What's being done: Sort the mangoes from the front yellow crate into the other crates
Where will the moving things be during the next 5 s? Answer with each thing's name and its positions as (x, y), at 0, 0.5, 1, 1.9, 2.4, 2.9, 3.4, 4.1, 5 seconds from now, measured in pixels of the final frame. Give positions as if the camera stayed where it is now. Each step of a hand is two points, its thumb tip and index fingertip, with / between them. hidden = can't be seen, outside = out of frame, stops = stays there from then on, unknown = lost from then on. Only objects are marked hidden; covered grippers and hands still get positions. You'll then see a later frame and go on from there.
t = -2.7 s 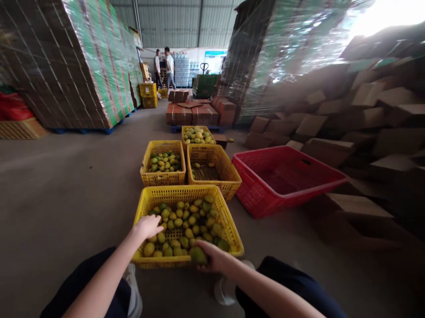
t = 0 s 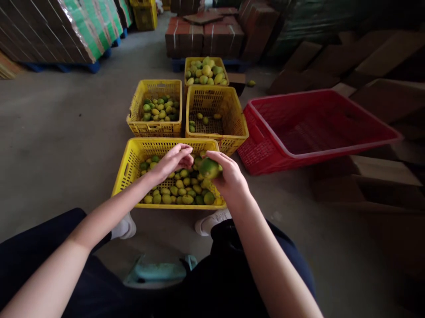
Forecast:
yellow mango with dark green patch: (209, 168) (251, 175) (260, 174) (167, 113) (159, 127) (157, 131) (157, 141) (160, 135) (158, 129)
small yellow-green mango: hidden (188, 199) (179, 185) (126, 106) (131, 128) (128, 137) (133, 141) (137, 135) (135, 128)
left hand: (191, 149)/(190, 151) (202, 186)/(194, 186) unknown
right hand: (207, 150)/(208, 152) (257, 162)/(251, 162) (260, 155)/(254, 161) (164, 118)/(173, 112) (151, 142)/(167, 119) (146, 145)/(166, 124) (152, 125)/(159, 140) (149, 142)/(164, 133) (157, 136)/(168, 122)

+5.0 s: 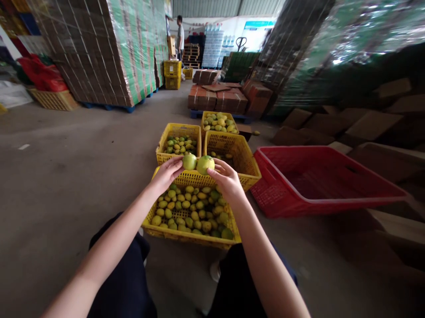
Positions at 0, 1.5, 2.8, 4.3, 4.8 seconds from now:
yellow mango with dark green patch: (205, 164) (199, 164) (205, 165) (222, 181) (200, 190)
small yellow-green mango: (189, 162) (184, 159) (187, 167) (198, 224) (171, 194)
left hand: (184, 162)/(183, 158) (181, 160)/(182, 159) (195, 176)/(192, 159) (214, 216)/(206, 216) (177, 198)/(174, 192)
right hand: (207, 169)/(210, 160) (204, 168)/(202, 166) (198, 174)/(207, 158) (221, 171)/(222, 170) (200, 179)/(199, 181)

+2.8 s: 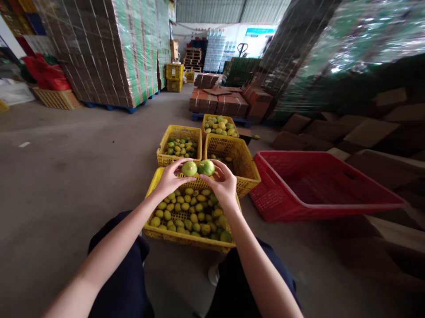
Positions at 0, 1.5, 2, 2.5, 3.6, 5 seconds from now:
yellow mango with dark green patch: (207, 168) (223, 183) (201, 192) (200, 195) hidden hidden
small yellow-green mango: (189, 169) (198, 226) (172, 195) hidden hidden hidden
left hand: (197, 178)/(194, 161) (214, 219)/(206, 218) (177, 199)/(175, 193) (168, 197)/(167, 190) (185, 207)/(182, 203) unknown
right hand: (200, 176)/(209, 161) (222, 174)/(223, 173) (201, 181)/(200, 184) (205, 184)/(203, 187) (255, 182)/(249, 176) (246, 176)/(244, 177)

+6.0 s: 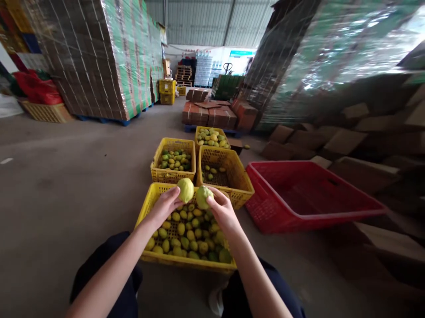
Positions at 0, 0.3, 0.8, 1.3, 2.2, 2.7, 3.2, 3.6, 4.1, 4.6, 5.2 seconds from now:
wrinkled light green mango: (204, 197) (205, 192) (204, 195) (202, 201) (204, 192) (196, 194) (200, 200) (200, 204) (199, 201) (199, 196) (207, 198)
ridged yellow mango: (185, 190) (177, 194) (180, 202) (181, 205) (184, 197) (178, 198) (174, 202) (176, 204) (174, 204) (172, 197) (187, 198)
left hand: (180, 188)/(187, 191) (184, 202)/(180, 184) (189, 210)/(182, 187) (182, 198)/(185, 193) (184, 200)/(180, 182) (181, 185)/(183, 184) (172, 185)/(180, 186) (176, 183)/(180, 189) (174, 185)/(178, 186) (172, 187)/(177, 179) (179, 184)/(191, 186)
right hand: (206, 196)/(203, 187) (199, 202)/(207, 183) (197, 206)/(205, 185) (200, 201)/(200, 193) (199, 201)/(208, 187) (200, 193)/(199, 192) (202, 188)/(196, 193) (202, 187)/(196, 195) (203, 191)/(196, 191) (204, 191)/(201, 190) (209, 188)/(204, 187)

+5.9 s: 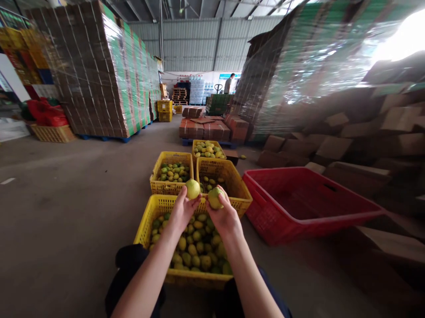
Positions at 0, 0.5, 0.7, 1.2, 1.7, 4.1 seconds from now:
wrinkled light green mango: (216, 198) (207, 190) (205, 191) (210, 202) hidden hidden
ridged yellow mango: (193, 189) (186, 189) (186, 189) (183, 196) (145, 196) hidden
left hand: (187, 186)/(192, 186) (179, 184)/(187, 180) (181, 188)/(189, 183) (180, 190)/(189, 188) (143, 192)/(147, 186) (216, 223)/(210, 227)
right hand: (217, 193)/(220, 188) (213, 184)/(206, 187) (212, 184)/(202, 189) (211, 191)/(202, 195) unknown

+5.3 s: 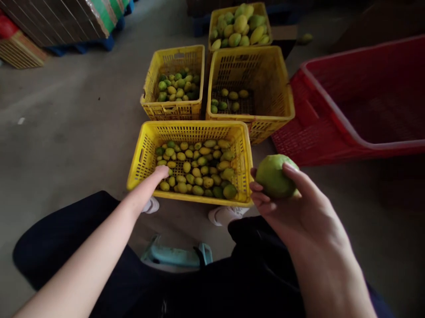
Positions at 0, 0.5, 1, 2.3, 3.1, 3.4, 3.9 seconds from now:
large green mango: (276, 176) (275, 172) hidden (195, 125) (182, 93) (176, 98) (174, 112)
pale yellow-green mango: hidden hidden (160, 113) (159, 108) (130, 89) (146, 86) (149, 103)

